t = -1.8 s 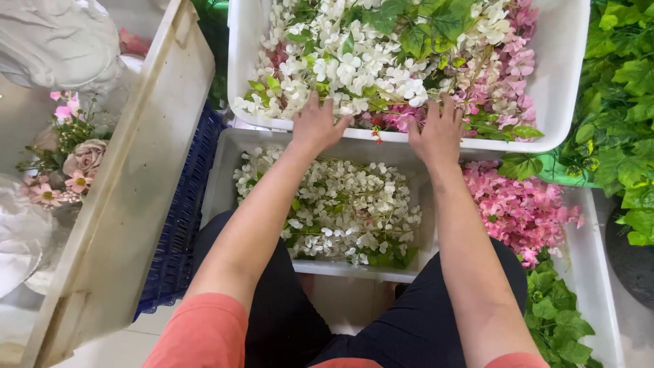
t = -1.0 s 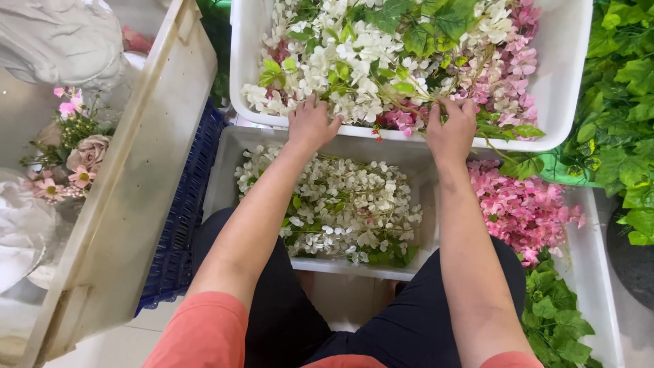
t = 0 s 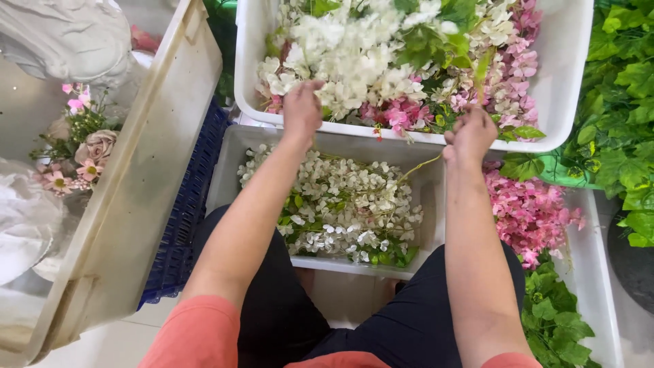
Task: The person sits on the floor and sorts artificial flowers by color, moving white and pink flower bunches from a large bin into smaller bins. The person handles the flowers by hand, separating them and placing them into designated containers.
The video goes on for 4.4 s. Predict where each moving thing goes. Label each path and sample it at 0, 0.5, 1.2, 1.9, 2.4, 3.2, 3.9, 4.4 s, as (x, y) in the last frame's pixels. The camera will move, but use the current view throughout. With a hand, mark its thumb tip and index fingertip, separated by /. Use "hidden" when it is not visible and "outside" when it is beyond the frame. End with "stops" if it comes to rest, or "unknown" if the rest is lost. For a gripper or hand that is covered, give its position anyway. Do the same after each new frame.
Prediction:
white wisteria stem with green leaves: (424, 46) (516, 45) (435, 43) (462, 57) (449, 60) (432, 68) (411, 70) (408, 134)
white wisteria stem with light green leaves: (327, 46) (331, 36) (333, 35) (308, 32) (305, 44) (329, 37) (326, 38) (325, 42)
left hand: (309, 83)/(323, 85) (316, 91)/(330, 92) (327, 99)/(338, 99) (314, 76)/(316, 73) (336, 87)/(337, 93) (357, 104)/(355, 99) (356, 113)/(353, 103) (350, 120)/(340, 112)
right hand: (481, 106)/(467, 106) (511, 102)/(501, 100) (401, 125)/(401, 121) (395, 121)/(395, 126) (383, 128)/(383, 132) (370, 134)/(371, 137) (396, 118)/(400, 101) (397, 144)/(394, 138)

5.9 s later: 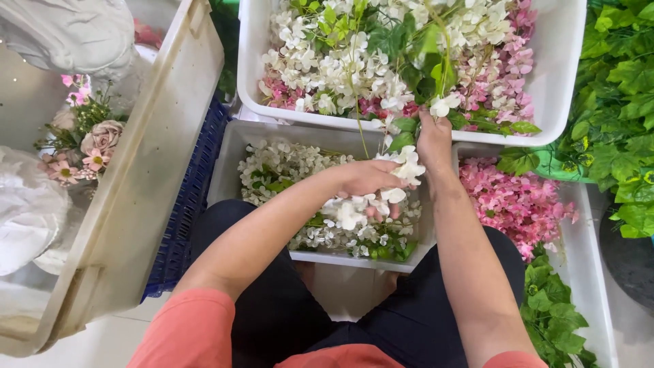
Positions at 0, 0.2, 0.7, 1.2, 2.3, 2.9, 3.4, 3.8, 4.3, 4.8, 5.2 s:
white wisteria stem with green leaves: (409, 148) (408, 148) (407, 146) (401, 153) (389, 159) (401, 165) (364, 154) (350, 148) (328, 147) (337, 147) (350, 148)
left hand: (408, 184)/(402, 171) (413, 203)/(399, 189) (369, 167)/(369, 164) (386, 207)/(379, 187) (355, 210)/(343, 206) (343, 221)/(348, 216) (357, 100)/(374, 88) (352, 104)/(361, 88) (332, 96)/(345, 85) (347, 101)/(364, 92) (358, 104)/(374, 94)
right hand: (424, 109)/(414, 120) (418, 109)/(411, 120) (432, 107)/(418, 115) (427, 107)/(414, 115) (408, 119)/(399, 125) (432, 120)/(421, 115) (364, 157)/(366, 127) (341, 163)/(341, 156) (382, 135)/(393, 128) (388, 135)/(402, 132) (392, 114)/(390, 108)

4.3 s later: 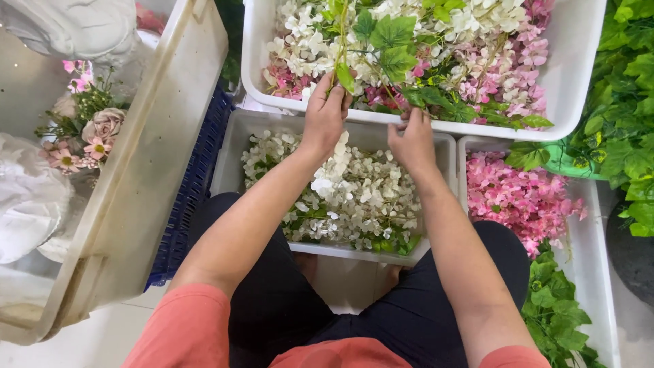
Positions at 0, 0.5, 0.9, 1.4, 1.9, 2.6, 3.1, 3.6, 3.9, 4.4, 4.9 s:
white wisteria stem with green leaves: (335, 138) (345, 138) (358, 140) (372, 139) (377, 140) (382, 143) (350, 140) (372, 141) (371, 136) (368, 131) (354, 130)
left hand: (340, 85)/(355, 73) (356, 91)/(374, 82) (368, 94)/(384, 84) (369, 106)/(378, 102) (381, 111)/(383, 100) (356, 107)/(348, 102) (351, 81)/(362, 85) (373, 111)/(381, 108) (353, 114)/(356, 111) (354, 100)/(359, 81) (346, 87)/(343, 75)
right hand: (390, 127)/(402, 119) (396, 126)/(411, 124) (402, 105)/(400, 99) (399, 106)/(394, 106) (401, 104)/(394, 103) (418, 97)/(416, 88) (370, 128)/(366, 133) (409, 102)/(397, 107) (417, 100)/(408, 104) (426, 99)/(421, 87) (370, 129)/(369, 133)

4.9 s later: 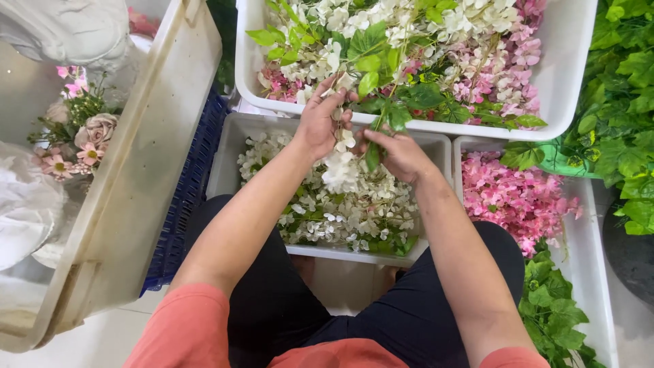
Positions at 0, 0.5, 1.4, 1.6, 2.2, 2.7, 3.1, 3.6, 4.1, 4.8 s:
white wisteria stem with green leaves: (349, 133) (361, 124) (367, 136) (358, 136) (363, 115) (351, 131) (358, 133) (359, 131) (332, 133) (365, 154)
left hand: (340, 91)/(337, 79) (361, 106)/(354, 91) (377, 128)/(385, 129) (365, 115)/(377, 116) (309, 98)/(304, 98) (337, 128)/(339, 125) (357, 145)/(364, 139) (338, 84)/(335, 63) (324, 81)/(325, 70) (368, 136)/(381, 121)
right hand: (365, 132)/(363, 135) (356, 136)/(368, 134) (380, 115)/(375, 114) (365, 129)/(365, 117) (461, 86)/(453, 106) (402, 110)/(405, 103) (372, 127)/(376, 123) (380, 130)/(375, 124) (344, 152)/(351, 141) (418, 100)/(404, 89)

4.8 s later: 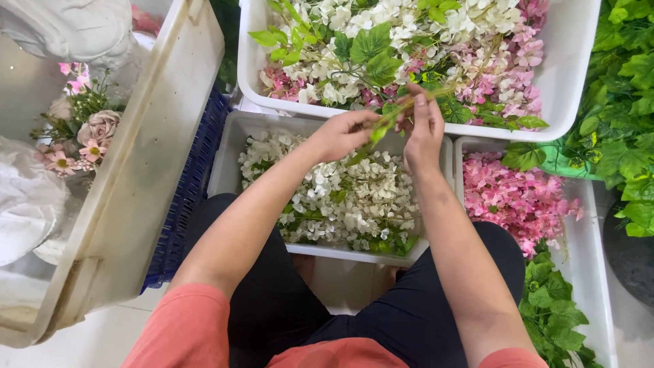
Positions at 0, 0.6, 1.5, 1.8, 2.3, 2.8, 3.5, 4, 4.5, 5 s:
white wisteria stem with green leaves: (366, 151) (377, 172) (358, 192) (346, 191) (343, 204) (354, 200) (339, 206) (334, 182) (327, 173) (327, 150)
left hand: (369, 134)/(382, 118) (384, 142)/(382, 113) (391, 144)/(397, 143) (396, 146)/(399, 148) (399, 154)/(402, 157) (400, 147)/(400, 135) (394, 144)/(396, 145) (372, 131)/(369, 135) (358, 138)/(359, 112) (348, 135)/(345, 119)
right hand: (420, 97)/(406, 86) (387, 114)/(377, 102) (434, 97)/(409, 113) (446, 97)/(422, 111) (424, 94)/(422, 110) (457, 98)/(426, 103) (451, 91)/(419, 108) (479, 91)/(524, 71) (393, 115)/(402, 120) (449, 95)/(447, 107)

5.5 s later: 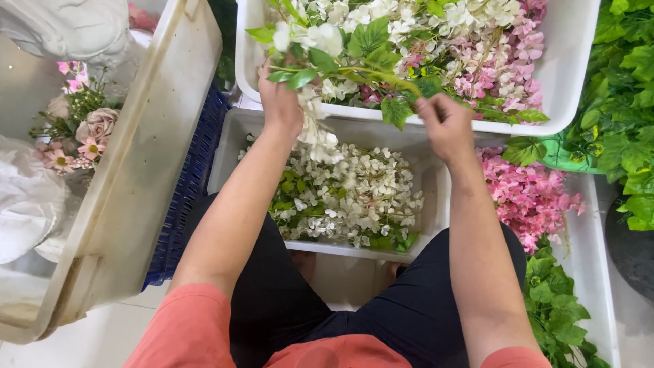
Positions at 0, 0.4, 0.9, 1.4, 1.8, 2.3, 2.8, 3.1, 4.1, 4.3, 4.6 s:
white wisteria stem with green leaves: (319, 87) (322, 98) (325, 100) (328, 102) (323, 92) (352, 92) (333, 158) (330, 159) (330, 169) (330, 167) (330, 161)
left hand: (288, 59)/(293, 54) (269, 52)/(295, 48) (274, 60)/(303, 70) (256, 57)/(285, 59) (252, 51)/(265, 55) (268, 91)/(256, 54) (342, 154)/(346, 147) (343, 151)/(347, 149) (321, 189)/(323, 182) (325, 185)/(318, 170) (337, 163)/(333, 144)
right hand: (420, 103)/(422, 119) (370, 149)/(385, 155) (331, 161)/(354, 109) (351, 151)/(347, 136) (372, 123)/(374, 136) (403, 131)/(404, 136) (373, 169)/(381, 159) (382, 170)/(376, 146) (348, 205)/(355, 202) (352, 186)/(359, 172) (352, 178)/(348, 164)

